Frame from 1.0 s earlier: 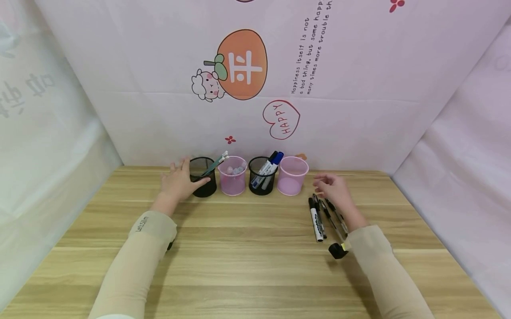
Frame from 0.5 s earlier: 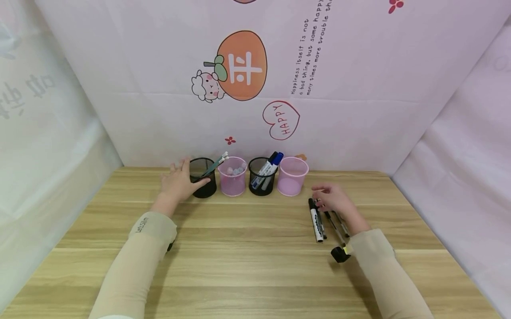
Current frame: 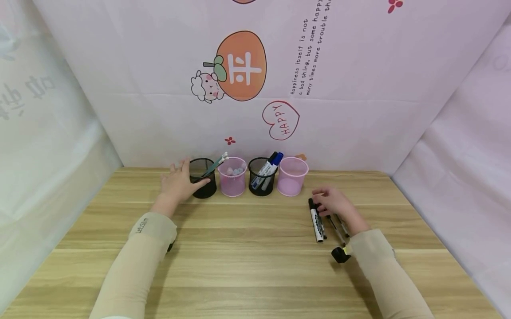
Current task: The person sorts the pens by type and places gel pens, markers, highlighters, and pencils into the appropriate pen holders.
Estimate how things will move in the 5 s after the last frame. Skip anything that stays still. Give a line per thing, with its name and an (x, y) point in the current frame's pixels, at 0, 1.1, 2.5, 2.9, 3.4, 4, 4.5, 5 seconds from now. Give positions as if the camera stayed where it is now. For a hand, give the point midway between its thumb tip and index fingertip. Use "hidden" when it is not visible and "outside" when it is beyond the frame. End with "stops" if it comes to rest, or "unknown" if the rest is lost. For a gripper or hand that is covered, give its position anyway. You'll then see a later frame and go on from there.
white marker with black cap: (315, 220) (308, 220) (313, 210) (316, 201) (310, 185) (299, 163) (290, 157) (280, 159)
right hand: (317, 195) (307, 205) (312, 193) (316, 184) (315, 168) (312, 148) (305, 144) (298, 146)

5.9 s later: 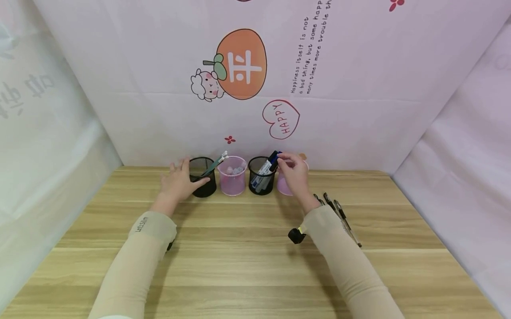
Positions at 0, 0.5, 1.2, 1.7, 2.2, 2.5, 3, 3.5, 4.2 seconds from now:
right hand: (283, 158) (291, 157) (317, 158) (329, 166) (336, 179) (341, 185) (344, 197) (345, 205) (345, 206)

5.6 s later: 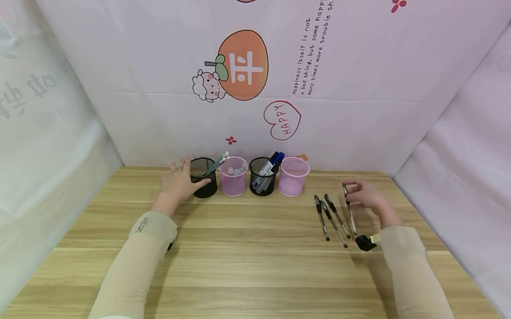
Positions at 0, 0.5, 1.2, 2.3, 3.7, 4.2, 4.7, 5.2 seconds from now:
black gel pen with clear barrel: (350, 210) (344, 187) (326, 167) (308, 165) (300, 172) stops
right hand: (350, 191) (351, 170) (342, 153) (326, 154) (331, 159) (336, 166) (334, 177) (335, 183)

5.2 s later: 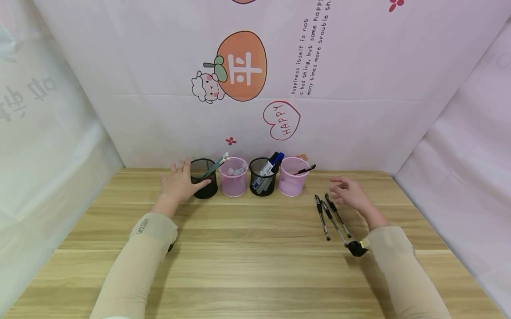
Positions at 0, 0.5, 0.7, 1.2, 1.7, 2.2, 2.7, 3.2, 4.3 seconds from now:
black gel pen with clear barrel: (338, 215) (338, 215) (338, 215) (338, 215) (339, 215) (339, 215) (338, 215) (340, 213) (336, 191)
right hand: (335, 183) (337, 190) (337, 194) (336, 201) (336, 201) (337, 202) (338, 201) (339, 199) (337, 174)

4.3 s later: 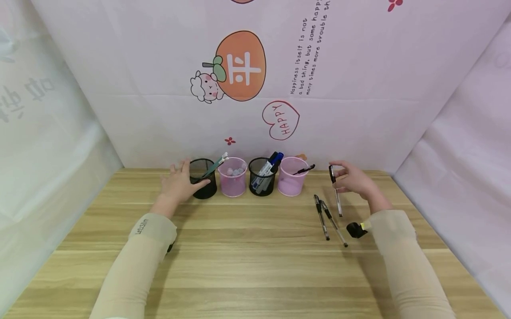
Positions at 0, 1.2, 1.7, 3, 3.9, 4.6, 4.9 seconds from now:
black gel pen with clear barrel: (335, 191) (321, 163) (321, 155) (290, 170) stops
right hand: (336, 174) (331, 147) (336, 145) (327, 157) (338, 159) (334, 174) (333, 181)

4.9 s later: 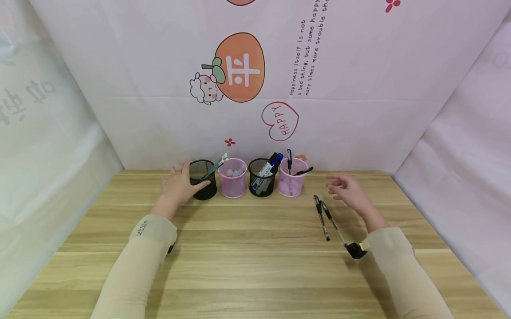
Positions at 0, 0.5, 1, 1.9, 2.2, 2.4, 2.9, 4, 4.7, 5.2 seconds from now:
black gel pen with clear barrel: (333, 223) (333, 223) (333, 223) (333, 224) (334, 223) (335, 222) (337, 218) (336, 179) (337, 158) (335, 151)
right hand: (332, 181) (331, 194) (330, 201) (329, 209) (328, 208) (330, 207) (332, 202) (341, 162) (348, 141) (349, 139)

